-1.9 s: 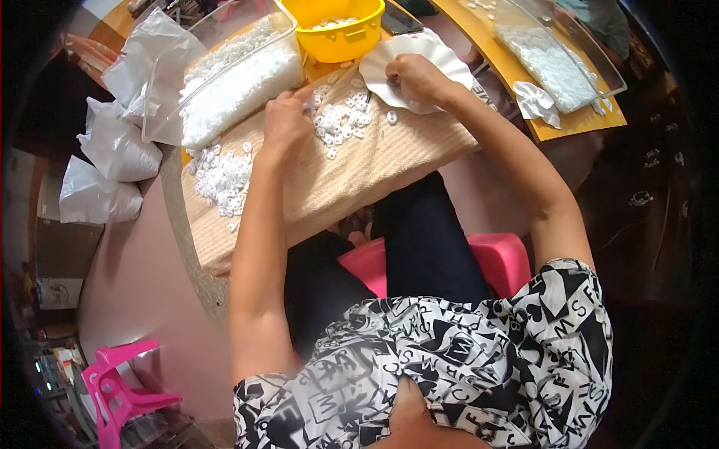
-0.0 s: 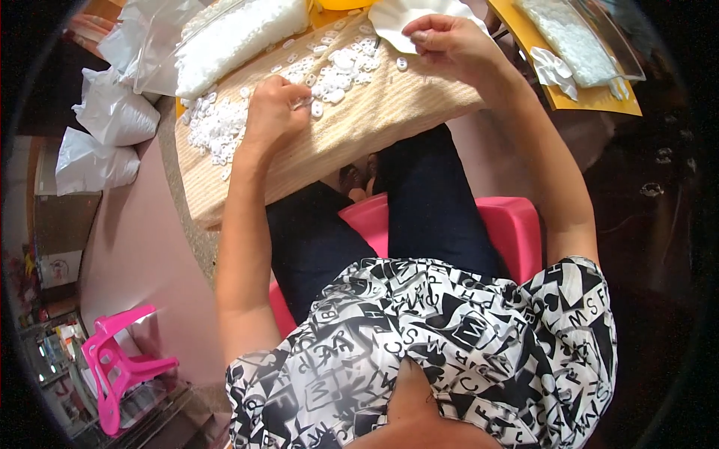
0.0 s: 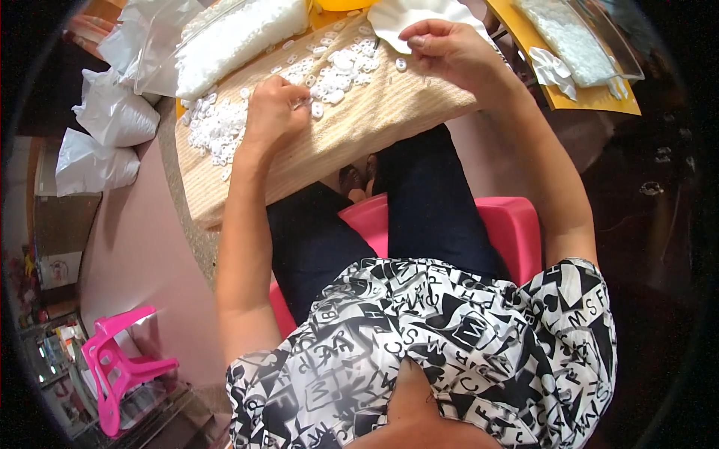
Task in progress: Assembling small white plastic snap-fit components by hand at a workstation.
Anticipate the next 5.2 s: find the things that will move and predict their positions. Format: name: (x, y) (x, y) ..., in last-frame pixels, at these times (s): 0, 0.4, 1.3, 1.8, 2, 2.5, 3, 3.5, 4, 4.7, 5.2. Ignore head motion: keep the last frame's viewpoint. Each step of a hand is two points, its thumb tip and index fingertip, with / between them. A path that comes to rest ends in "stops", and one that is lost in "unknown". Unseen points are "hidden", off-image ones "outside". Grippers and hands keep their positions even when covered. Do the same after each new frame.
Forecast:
small white plastic insert: hidden (305, 101) (354, 171) (358, 171) (359, 173) (360, 176) (333, 160) (297, 157) (304, 163) (337, 172) (337, 175)
tiny metal spring: hidden hidden (366, 171) (365, 166) (365, 166) (352, 159) (340, 153) (300, 150) (308, 155) hidden hidden
left hand: (303, 100)/(305, 93) (302, 89)/(301, 85) (349, 178)/(347, 162) (354, 181)/(351, 164) (356, 180)/(353, 166) (360, 179)/(356, 173) (333, 165)/(330, 152) (297, 164)/(293, 150) (302, 171)/(300, 154) (337, 178)/(334, 163) (339, 175)/(335, 167)
right hand: (415, 40)/(406, 39) (394, 103)/(387, 101) (375, 159)/(369, 149) (371, 166)/(369, 156) (372, 168)/(370, 157) (374, 171)/(376, 169) (372, 153)/(363, 131) (333, 106)/(328, 107) (338, 104)/(323, 104) (345, 167)/(347, 165) (344, 171)/(348, 169)

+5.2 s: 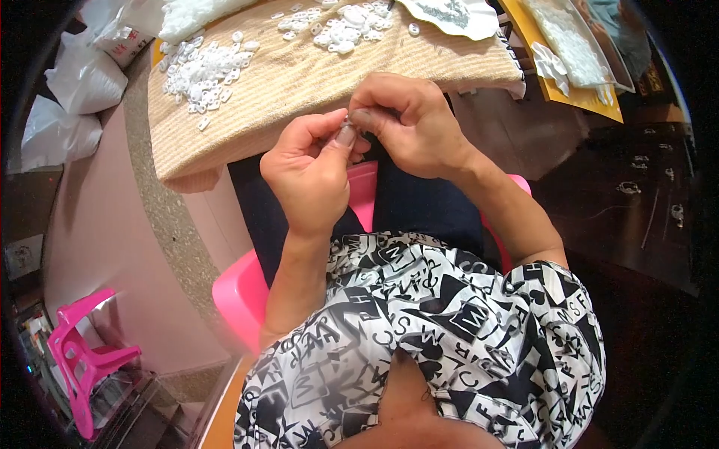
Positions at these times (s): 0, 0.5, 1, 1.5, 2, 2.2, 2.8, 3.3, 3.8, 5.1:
small white plastic insert: (347, 123) (342, 110) (352, 115) (354, 117) (357, 119) (356, 118) (362, 129) (370, 153) (361, 108) hidden
white oval plastic shell: hidden hidden (375, 94) (369, 100) (368, 104) (364, 108) (366, 117) (372, 143) (361, 98) hidden
tiny metal spring: hidden (348, 101) (361, 108) (362, 110) hidden hidden hidden hidden hidden hidden
left hand: (350, 123)/(347, 114) (340, 113)/(338, 102) (350, 121)/(346, 105) (352, 122)/(351, 107) (356, 124)/(353, 110) (356, 124)/(354, 108) (365, 132)/(355, 101) (376, 163)/(366, 128) (326, 124)/(334, 86) (309, 81)/(305, 70)
right hand: (357, 119)/(362, 117) (369, 99)/(358, 94) (388, 93)/(363, 84) (382, 98)/(362, 90) (378, 106)/(367, 98) (375, 111)/(366, 105) (378, 114)/(371, 115) (378, 142)/(380, 143) (374, 93)/(365, 93) (427, 10)/(428, 8)

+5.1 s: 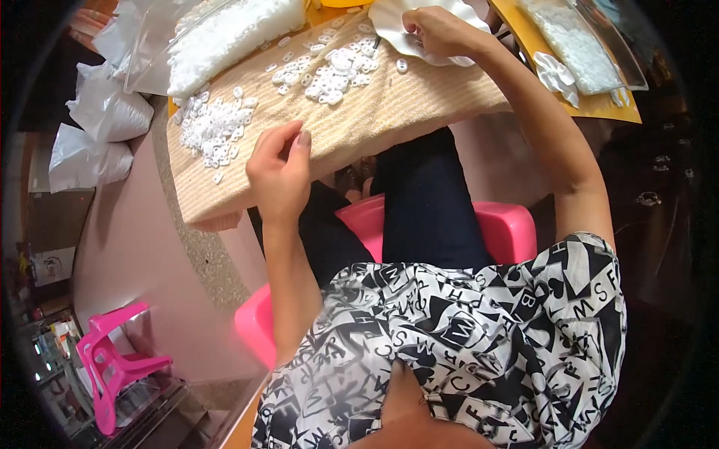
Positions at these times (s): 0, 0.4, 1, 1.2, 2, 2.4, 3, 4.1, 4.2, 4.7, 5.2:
small white plastic insert: hidden hidden (312, 127) (318, 160) (353, 190) (357, 191) (362, 197) (313, 165) (310, 163) (313, 163) (331, 170)
white oval plastic shell: hidden hidden hidden hidden hidden hidden hidden hidden hidden (344, 99) (361, 152)
tiny metal spring: hidden hidden hidden hidden (364, 185) (365, 186) hidden hidden hidden hidden (338, 164)
left hand: (305, 135)/(301, 125) (324, 99)/(322, 93) (298, 132)/(307, 116) (312, 170)/(307, 149) (346, 199)/(343, 171) (350, 201)/(349, 174) (363, 200)/(353, 188) (311, 174)/(305, 159) (309, 173)/(303, 158) (308, 172)/(304, 157) (326, 178)/(323, 163)
right hand: (419, 39)/(422, 36) (413, 41)/(418, 37) (436, 21)/(432, 19) (418, 43)/(410, 42) (372, 183)/(367, 184) (371, 187)/(367, 184) (375, 193)/(379, 192) (386, 113)/(381, 105) (382, 104)/(377, 96) (351, 91)/(347, 88) (371, 153)/(353, 142)

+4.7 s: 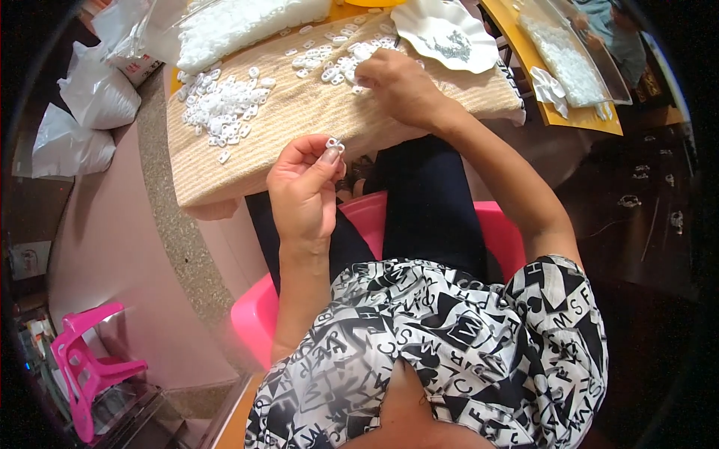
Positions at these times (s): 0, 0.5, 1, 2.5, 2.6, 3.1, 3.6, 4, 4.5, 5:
small white plastic insert: (335, 145) (355, 151) (375, 163) (391, 179) (395, 184) (398, 202) (385, 158) outside hidden hidden
white oval plastic shell: (361, 89) (387, 135) (398, 151) (395, 168) (399, 174) (400, 194) (387, 149) outside hidden hidden
tiny metal spring: hidden (363, 146) (384, 159) hidden hidden hidden hidden hidden hidden hidden
left hand: (329, 153)/(325, 138) (350, 158)/(347, 144) (369, 168)/(368, 153) (391, 177)/(383, 150) (397, 188)/(390, 153) (402, 210)/(398, 176) (360, 174)/(366, 132) (349, 156)/(346, 137) (342, 156)/(339, 138) (345, 150)/(339, 137)
right hand: (369, 82)/(364, 79) (398, 136)/(379, 125) (411, 154)/(395, 147) (407, 169)/(403, 162) (411, 176)/(406, 167) (411, 199)/(411, 189) (400, 152)/(395, 144) outside (466, 36)/(460, 27) (449, 35)/(451, 32)

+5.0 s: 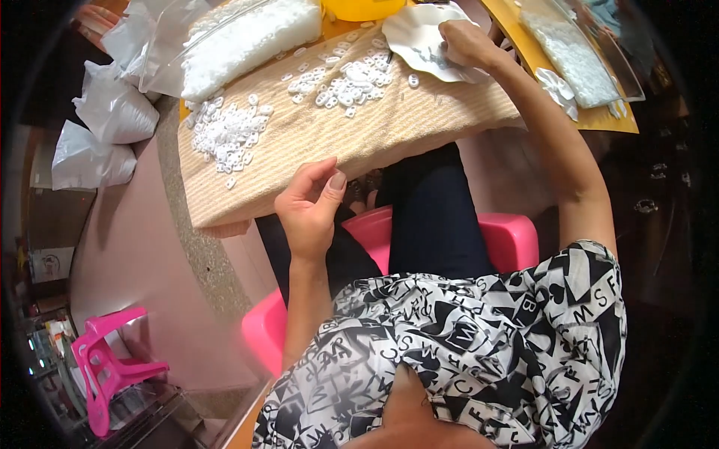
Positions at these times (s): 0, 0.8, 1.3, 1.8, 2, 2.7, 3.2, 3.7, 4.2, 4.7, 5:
small white plastic insert: hidden hidden hidden (312, 147) (324, 170) (368, 180) (355, 175) (354, 176) (354, 184) (355, 175) (359, 183)
left hand: (340, 176)/(335, 163) (329, 104)/(330, 103) (326, 104)/(327, 106) (312, 144)/(309, 135) (324, 166)/(319, 154) (364, 180)/(360, 171) (356, 176)/(352, 160) (354, 179)/(350, 164) (355, 181)/(353, 168) (353, 177)/(354, 158) (356, 187)/(353, 174)
right hand: (448, 43)/(450, 40) (451, 32)/(442, 26) (437, 40)/(432, 33) (438, 39)/(436, 38) (428, 39)/(425, 37) (443, 38)/(440, 40) (457, 41)/(453, 32) (434, 23)/(433, 19) (439, 33)/(433, 33) (393, 165)/(385, 164) (387, 177)/(377, 172)

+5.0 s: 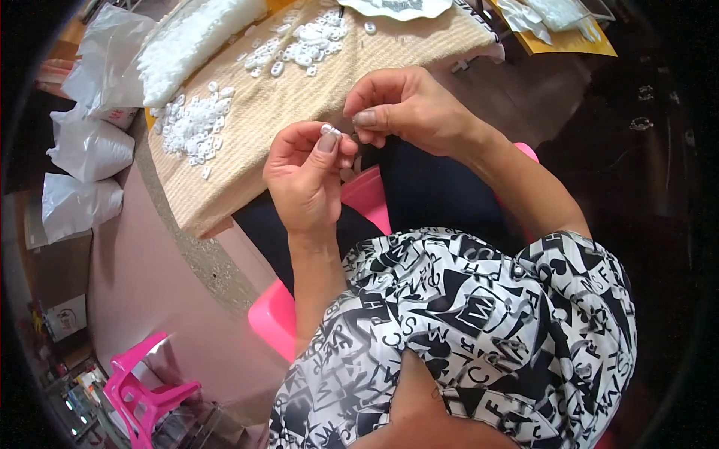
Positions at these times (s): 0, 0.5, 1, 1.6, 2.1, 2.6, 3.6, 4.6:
small white plastic insert: (330, 131) (340, 132) (345, 134) (353, 138) (353, 138) (286, 127) (312, 133) (320, 134)
white oval plastic shell: hidden hidden hidden hidden hidden hidden (324, 123) (340, 110)
tiny metal spring: hidden (351, 127) (353, 127) hidden hidden hidden hidden (326, 125)
left hand: (327, 136)/(322, 124) (337, 139)/(330, 125) (343, 139)/(336, 128) (354, 142)/(347, 132) (350, 141)/(349, 131) (288, 133)/(283, 124) (310, 138)/(310, 129) (317, 135)/(318, 130)
right hand: (359, 119)/(348, 117) (361, 119)/(350, 109) (364, 131)/(354, 115) (368, 138)/(362, 131) (366, 136)/(360, 129) (324, 78)/(313, 74) (335, 126)/(337, 121) (348, 111)/(333, 103)

